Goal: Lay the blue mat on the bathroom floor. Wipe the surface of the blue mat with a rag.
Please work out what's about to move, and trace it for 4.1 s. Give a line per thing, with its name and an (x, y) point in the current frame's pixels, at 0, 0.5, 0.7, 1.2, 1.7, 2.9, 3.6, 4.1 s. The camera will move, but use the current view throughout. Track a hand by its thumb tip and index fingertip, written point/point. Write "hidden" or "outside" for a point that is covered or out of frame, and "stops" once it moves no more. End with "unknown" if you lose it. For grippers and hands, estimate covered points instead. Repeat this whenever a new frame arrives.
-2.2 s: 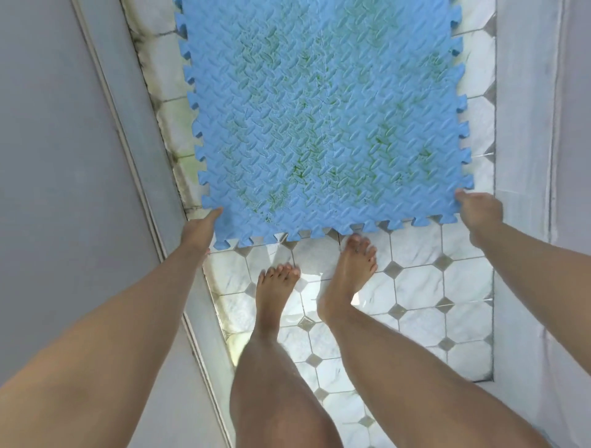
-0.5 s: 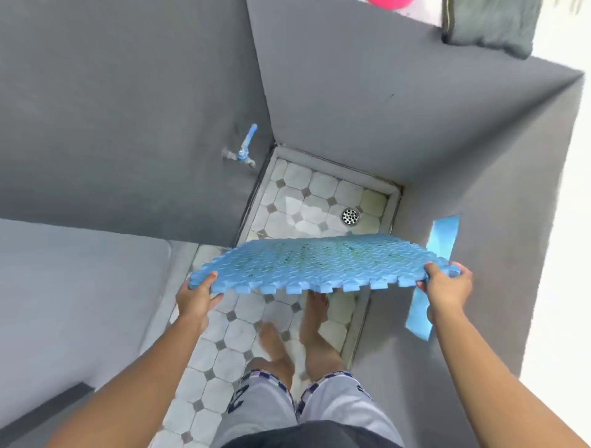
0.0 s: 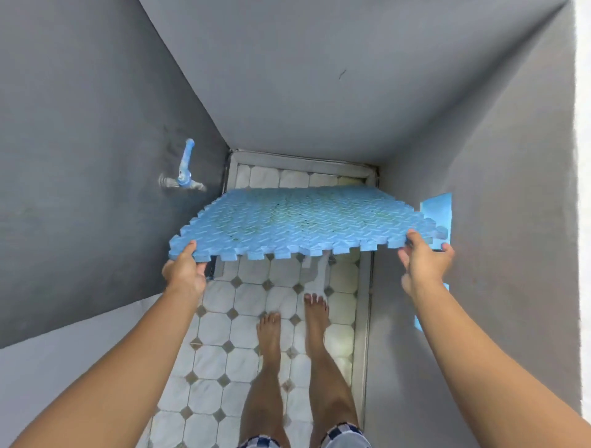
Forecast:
blue foam mat: (305, 220) (300, 208) (300, 216) (299, 227) (296, 247) stops
pink spray bottle: outside outside outside outside outside (284, 131) (221, 300) (209, 293)
gray and yellow rag: outside outside outside outside outside (391, 55) (309, 270) (304, 242)
right hand: (412, 231)/(438, 240) (353, 248)/(356, 250) (346, 266)/(352, 267) (339, 287)/(346, 287) (362, 129)/(365, 123) (429, 24)/(413, 14) (314, 256)/(309, 259) (301, 234)/(303, 238)

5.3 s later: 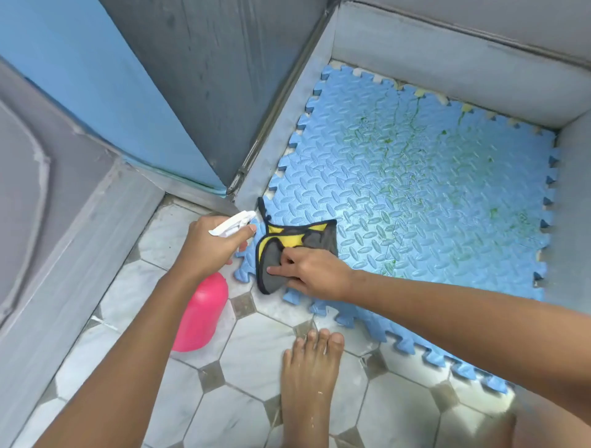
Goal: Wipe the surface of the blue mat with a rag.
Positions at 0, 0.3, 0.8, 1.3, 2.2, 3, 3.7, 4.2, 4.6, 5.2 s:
pink spray bottle: (203, 300) (204, 300) (204, 300) (240, 294) (336, 282) (331, 276) (337, 287) (333, 282) (316, 281) (282, 304)
gray and yellow rag: (294, 248) (308, 193) (311, 271) (320, 281) (561, 254) (413, 282) (510, 254) (502, 294) (424, 297) (444, 247)
left hand: (251, 225)/(248, 230) (251, 228)/(249, 226) (253, 231)/(252, 232) (296, 228)/(290, 237) (427, 250)/(393, 250) (416, 235)/(388, 237) (429, 284)/(409, 274) (422, 256)/(400, 254) (400, 248)/(371, 247) (373, 267)/(342, 274)
right hand: (288, 284)/(271, 270) (311, 196)/(310, 189) (328, 290)/(312, 283) (327, 310)/(311, 304) outside/(584, 240) (412, 304)/(398, 288) (501, 258)/(514, 251) (511, 295)/(508, 282) (435, 311)/(423, 297) (434, 268)/(430, 255)

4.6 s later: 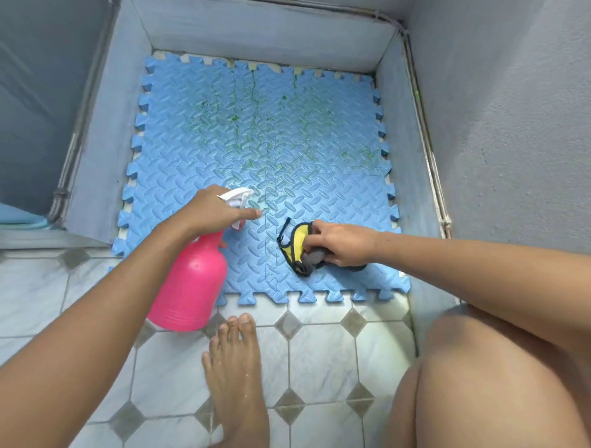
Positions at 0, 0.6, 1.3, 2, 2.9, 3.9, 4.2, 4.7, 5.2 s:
pink spray bottle: (194, 275) (163, 312) (168, 305) (157, 247) (135, 253) (144, 246) (138, 246) (143, 247) (213, 199)
gray and yellow rag: (307, 248) (308, 198) (320, 228) (344, 180) (340, 179) (213, 176) (307, 155) (215, 226) (330, 158)
left hand: (263, 213)/(241, 222) (242, 240)/(221, 258) (232, 220)/(212, 246) (233, 174)/(203, 194) (217, 198)/(191, 212) (202, 169)/(168, 183) (186, 162)/(155, 177) (203, 172)/(176, 182) (281, 149)/(252, 147)
right hand: (321, 256)/(309, 249) (309, 220)/(303, 210) (336, 254)/(324, 235) (348, 194)/(350, 185) (346, 191)/(349, 178) (219, 206)/(210, 186) (321, 167)/(306, 156) (238, 237)/(221, 226) (316, 180)/(316, 153)

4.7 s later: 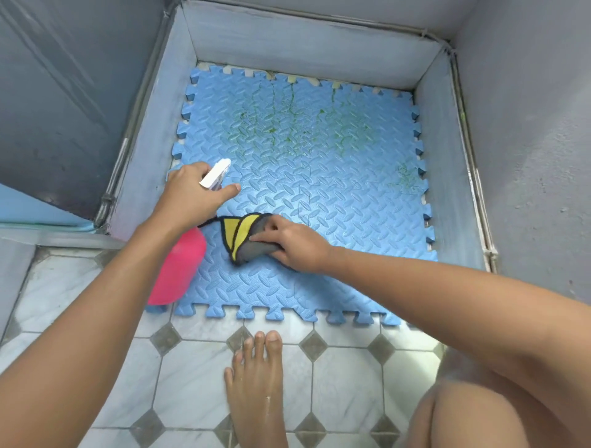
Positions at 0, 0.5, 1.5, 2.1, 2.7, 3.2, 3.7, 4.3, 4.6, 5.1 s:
pink spray bottle: (180, 257) (249, 212) (271, 181) (264, 165) (262, 164) (250, 186) (200, 195) (175, 206) (182, 204) (183, 204)
gray and yellow rag: (248, 237) (366, 176) (402, 187) (331, 145) (312, 108) (394, 103) (348, 103) (267, 139) (279, 157) (256, 174)
left hand: (243, 185)/(215, 193) (321, 166)/(291, 162) (333, 129)/(303, 132) (316, 102)/(285, 119) (311, 101)/(279, 117) (303, 128)/(277, 140) (254, 136)/(226, 147) (217, 130)/(189, 150) (228, 136)/(199, 144) (228, 135)/(197, 141)
right hand: (269, 250)/(253, 238) (351, 197)/(352, 170) (404, 188)/(419, 183) (336, 153)/(328, 142) (319, 114)/(311, 103) (393, 105)/(398, 98) (347, 103)/(350, 93) (272, 150)/(267, 139) (290, 167)/(280, 158) (263, 185)/(256, 175)

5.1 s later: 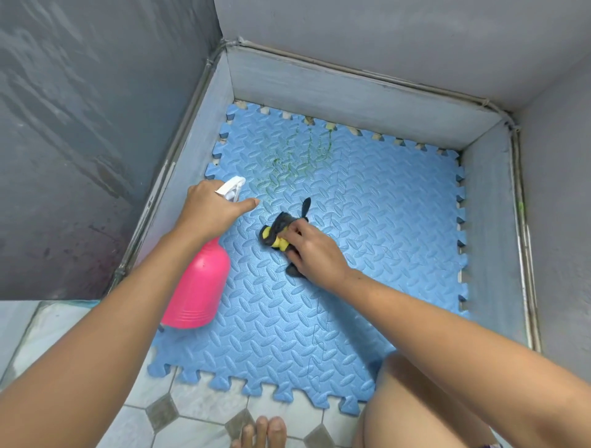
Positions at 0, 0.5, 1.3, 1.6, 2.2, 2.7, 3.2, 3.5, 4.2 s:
pink spray bottle: (199, 274) (194, 272) (191, 270) (189, 270) (185, 273) (181, 277) stops
gray and yellow rag: (281, 236) (261, 229) (307, 159) (282, 209) (360, 148) (224, 151) (282, 132) (227, 132) (277, 234)
left hand: (257, 198)/(224, 206) (239, 187)/(209, 206) (234, 181)/(210, 192) (231, 181)/(208, 197) (234, 184)/(211, 196) (214, 191)/(194, 199) (211, 190)/(195, 195) (207, 192)/(195, 196) (216, 190)/(197, 196)
right hand: (287, 250)/(281, 237) (271, 237)/(260, 225) (308, 165)/(308, 156) (288, 221)/(280, 209) (359, 149)/(368, 145) (228, 165)/(222, 155) (287, 138)/(287, 121) (228, 142)/(234, 133) (291, 236)/(276, 227)

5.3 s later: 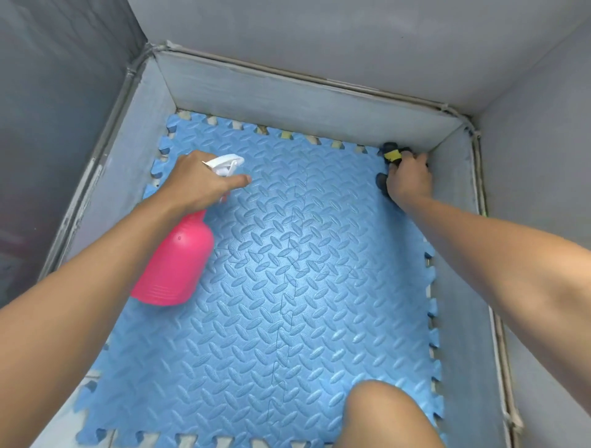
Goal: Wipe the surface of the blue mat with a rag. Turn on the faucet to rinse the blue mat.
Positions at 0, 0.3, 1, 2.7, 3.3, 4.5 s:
pink spray bottle: (177, 251) (167, 255) (156, 300) (37, 443) outside hidden
gray and yellow rag: (391, 162) (305, 145) (376, 178) (146, 259) (143, 290) outside
left hand: (249, 175)/(224, 188) (226, 161)/(205, 179) (232, 225)/(201, 230) outside outside unknown
right hand: (395, 166)/(404, 163) (301, 165)/(304, 148) (379, 188)/(383, 176) (153, 271)/(148, 250) (153, 301)/(146, 280) unknown

